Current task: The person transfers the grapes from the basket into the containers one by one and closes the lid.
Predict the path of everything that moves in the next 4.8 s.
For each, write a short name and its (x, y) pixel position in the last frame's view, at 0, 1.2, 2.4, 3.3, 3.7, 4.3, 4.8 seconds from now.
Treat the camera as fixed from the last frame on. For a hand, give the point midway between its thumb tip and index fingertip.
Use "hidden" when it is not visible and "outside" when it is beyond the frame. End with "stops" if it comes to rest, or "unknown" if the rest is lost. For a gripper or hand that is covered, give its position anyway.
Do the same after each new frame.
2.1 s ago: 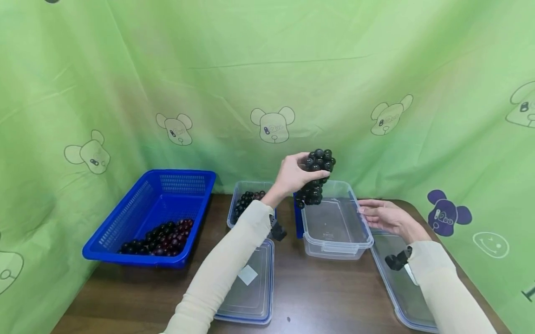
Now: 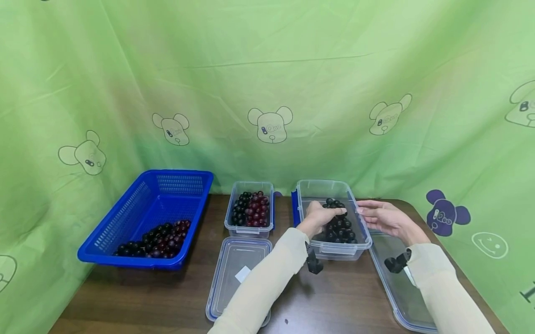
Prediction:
left hand: (351, 211) (337, 181) (215, 189) (179, 227) stops

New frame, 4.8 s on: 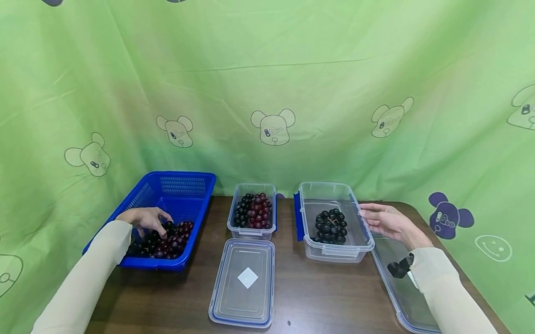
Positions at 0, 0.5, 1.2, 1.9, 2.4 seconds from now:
black grape bunch: (151, 240) (159, 229) (175, 198) (192, 181) (219, 167)
left hand: (183, 230) (183, 211) (186, 179) (200, 161) (230, 148)

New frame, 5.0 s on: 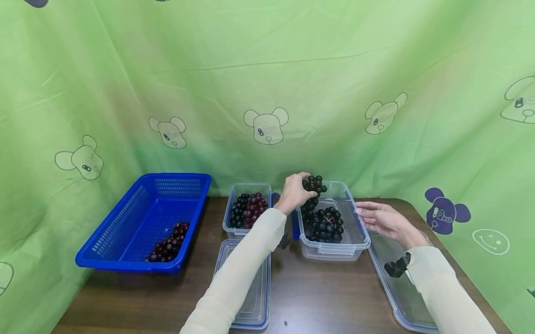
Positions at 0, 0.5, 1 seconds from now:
left hand: (328, 183) (325, 181) (310, 168)

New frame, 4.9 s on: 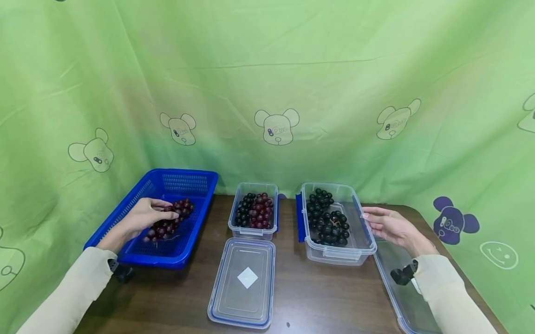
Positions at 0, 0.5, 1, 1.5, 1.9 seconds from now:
red grape bunch: (169, 221) (176, 196) (204, 179) (241, 175) (271, 174)
left hand: (190, 209) (192, 184) (218, 167) (255, 165) (286, 163)

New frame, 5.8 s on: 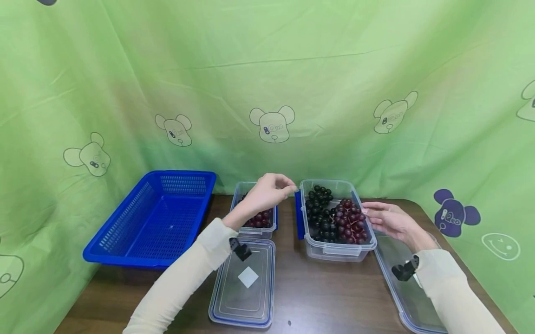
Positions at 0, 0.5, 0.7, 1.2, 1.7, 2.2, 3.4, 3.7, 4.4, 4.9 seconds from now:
small clear lid with diamond sticker: (246, 280) (246, 280) (246, 280) (244, 275) (246, 276) (248, 277) (249, 235) (246, 214) (251, 199) (248, 198)
left hand: (310, 189) (263, 232) (255, 257) (242, 251) (244, 260) (237, 266) (240, 229) (240, 207) (241, 197) (238, 193)
right hand: (374, 210) (351, 217) (318, 248) (289, 265) (291, 272) (291, 274) (296, 236) (292, 214) (294, 194) (291, 193)

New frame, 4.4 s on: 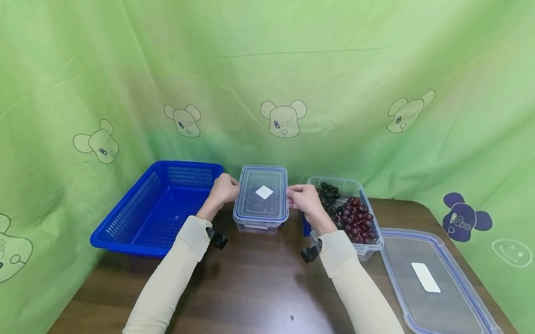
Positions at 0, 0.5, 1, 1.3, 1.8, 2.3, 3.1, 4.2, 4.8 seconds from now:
small clear lid with diamond sticker: (262, 193) (260, 191) (257, 179) (260, 163) (260, 175) (260, 191) (260, 196) stops
left hand: (247, 192) (245, 188) (247, 174) (248, 164) (247, 173) (254, 177) (257, 189) stops
right hand: (301, 191) (298, 190) (296, 180) (299, 170) (300, 179) (295, 189) (294, 194) stops

